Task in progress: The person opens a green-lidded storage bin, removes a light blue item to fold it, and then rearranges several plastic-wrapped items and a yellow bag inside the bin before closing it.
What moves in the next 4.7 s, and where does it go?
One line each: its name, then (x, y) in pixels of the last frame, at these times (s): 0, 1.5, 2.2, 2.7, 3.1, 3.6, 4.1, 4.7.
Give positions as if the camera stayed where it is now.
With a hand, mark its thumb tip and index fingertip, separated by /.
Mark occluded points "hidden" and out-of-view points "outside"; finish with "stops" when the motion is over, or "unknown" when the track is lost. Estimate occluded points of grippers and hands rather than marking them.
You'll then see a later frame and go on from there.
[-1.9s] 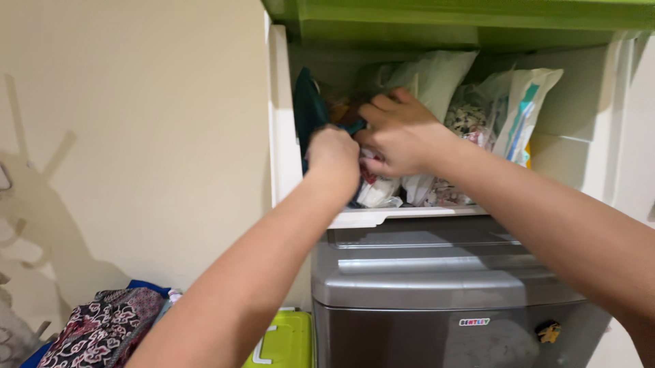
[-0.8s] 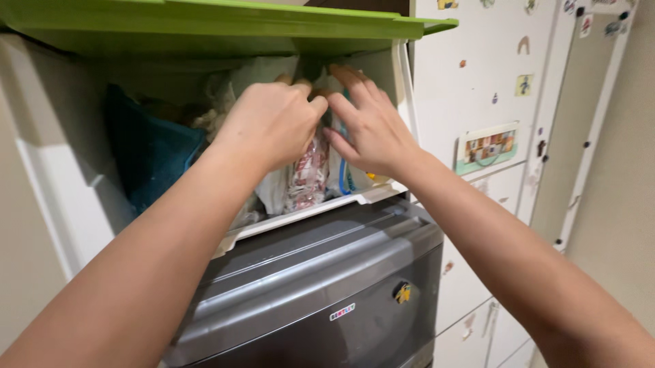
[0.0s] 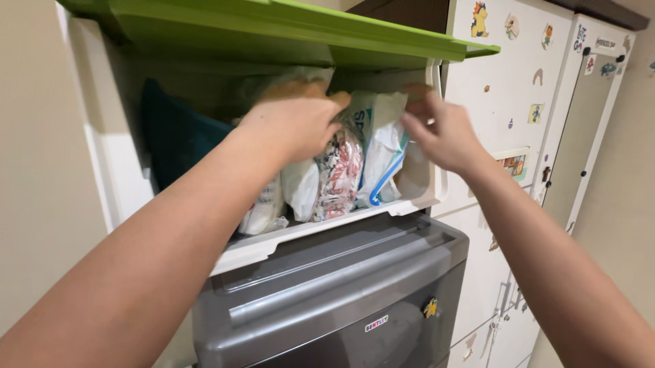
green bin lid: (281, 33) (268, 20) (273, 25) (304, 51) stops
white plastic bag with blue zipper: (381, 148) (381, 148) (369, 193) (377, 196) (372, 141) (363, 147) (371, 136) (369, 142)
clear bag of red-patterned cloth: (340, 169) (338, 200) (338, 200) (338, 200) (339, 162) (338, 165) (335, 186) (336, 184)
left hand: (333, 132)/(336, 112) (358, 77)/(376, 51) (438, 40)/(428, 37) (427, 128)/(443, 114) (329, 100)/(357, 73) (330, 108)/(350, 81) (377, 170)/(391, 142) (369, 165)/(383, 131)
right hand: (402, 119)/(406, 88) (428, 87)/(447, 62) (344, 136)/(349, 116) (380, 156)/(380, 135) (376, 153)/(385, 113) (369, 140)/(366, 101) (387, 187)/(397, 197) (393, 192)/(401, 203)

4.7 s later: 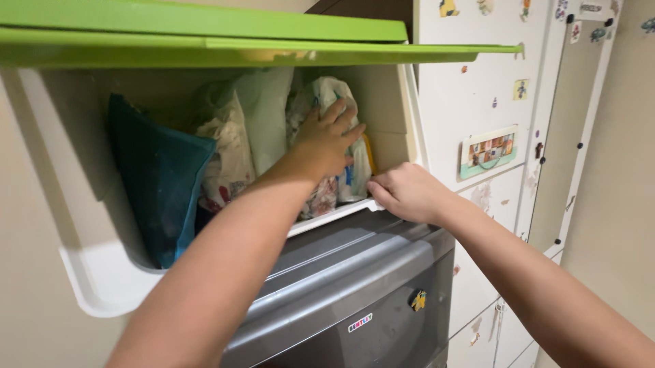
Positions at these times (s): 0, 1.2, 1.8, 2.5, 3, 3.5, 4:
green bin lid: (256, 51) (259, 45) (286, 56) (242, 55) stops
yellow folded plastic inflatable: (369, 155) (369, 155) (369, 155) (369, 155) (371, 167) (357, 164) (365, 146)
white plastic bag with blue zipper: (345, 138) (353, 147) (386, 159) (352, 161) (339, 166) (319, 161) (310, 137)
clear bag of red-patterned cloth: (317, 184) (320, 167) (320, 167) (319, 168) (306, 179) (282, 164) (281, 151)
left hand: (349, 162)/(360, 125) (253, 34)/(269, 9) (231, 59)/(238, 78) (353, 156)/(347, 133) (330, 171)/(322, 152) (335, 176)/(316, 162) (336, 176)/(324, 160)
right hand: (373, 189)/(382, 199) (342, 163)/(330, 116) (502, 123)/(500, 143) (362, 158)/(358, 120) (369, 153)/(355, 129) (353, 156)/(357, 119) (366, 120)/(368, 114)

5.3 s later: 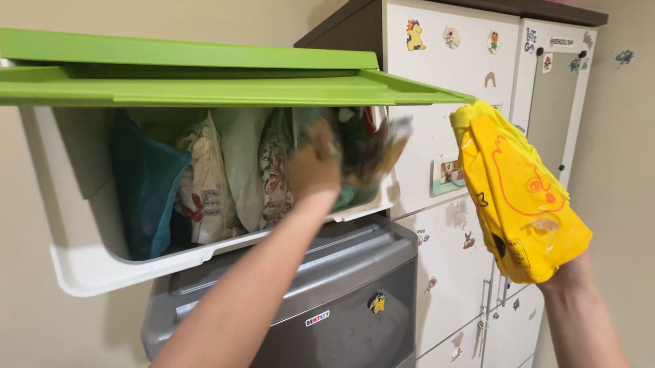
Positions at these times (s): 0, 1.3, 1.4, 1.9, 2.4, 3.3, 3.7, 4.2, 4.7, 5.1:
yellow folded plastic inflatable: (515, 196) (382, 228) (376, 231) (350, 232) (409, 221) (512, 196) (522, 191) (512, 192) (621, 224) outside
light blue and clear fruit-print inflatable: (353, 158) (232, 236) (225, 243) (212, 250) (274, 254) (370, 239) (361, 232) (404, 222) (487, 225) (550, 287)
red and green plastic inflatable: hidden hidden hidden (320, 260) (367, 250) (439, 195) (455, 186) (436, 163) (549, 188) (599, 253)
left hand: (323, 131)/(329, 158) (160, 260)/(191, 260) (141, 269)/(165, 245) (130, 250)/(158, 223) (200, 229)/(223, 212) (369, 259)/(335, 209) (353, 250)/(312, 205) (395, 230)/(369, 190) (482, 233)/(467, 209) (552, 295)/(534, 271)
right hand: (555, 202)/(520, 176) (406, 206)/(389, 194) (409, 203)/(393, 188) (381, 207)/(362, 198) (441, 193)/(417, 184) (526, 207)/(509, 188) (529, 207)/(512, 190) (521, 186)/(497, 158) (651, 201)/(612, 181) outside

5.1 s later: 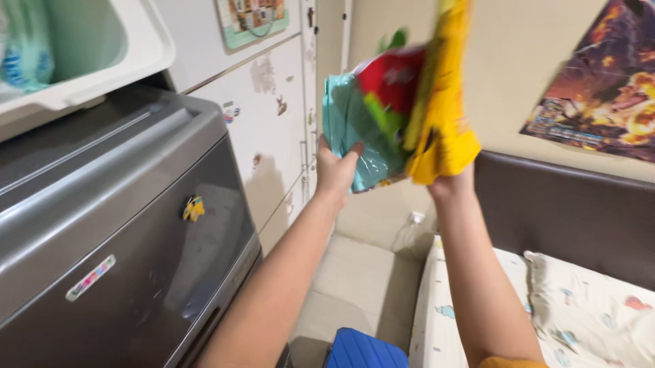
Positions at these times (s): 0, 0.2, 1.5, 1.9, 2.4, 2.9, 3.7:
yellow folded plastic inflatable: (445, 102) (410, 144) (415, 181) (428, 183) (384, 189) (432, 193) (439, 182)
light blue and clear fruit-print inflatable: (358, 138) (358, 171) (381, 165) (376, 161) (386, 181) (398, 203) (402, 194)
red and green plastic inflatable: (391, 92) (363, 143) (380, 173) (385, 172) (456, 182) (389, 188) (401, 180)
left hand: (361, 146)/(346, 128) (363, 164)/(355, 151) (393, 176)/(383, 163) (389, 180)/(386, 170) (382, 197)/(393, 189) (408, 197)/(406, 185) (423, 192)/(407, 167)
right hand: (456, 122)/(442, 100) (431, 161)/(421, 147) (404, 181)/(417, 163) (433, 181)/(421, 171) (380, 202)/(398, 182) (427, 180)/(423, 169) (449, 168)/(434, 159)

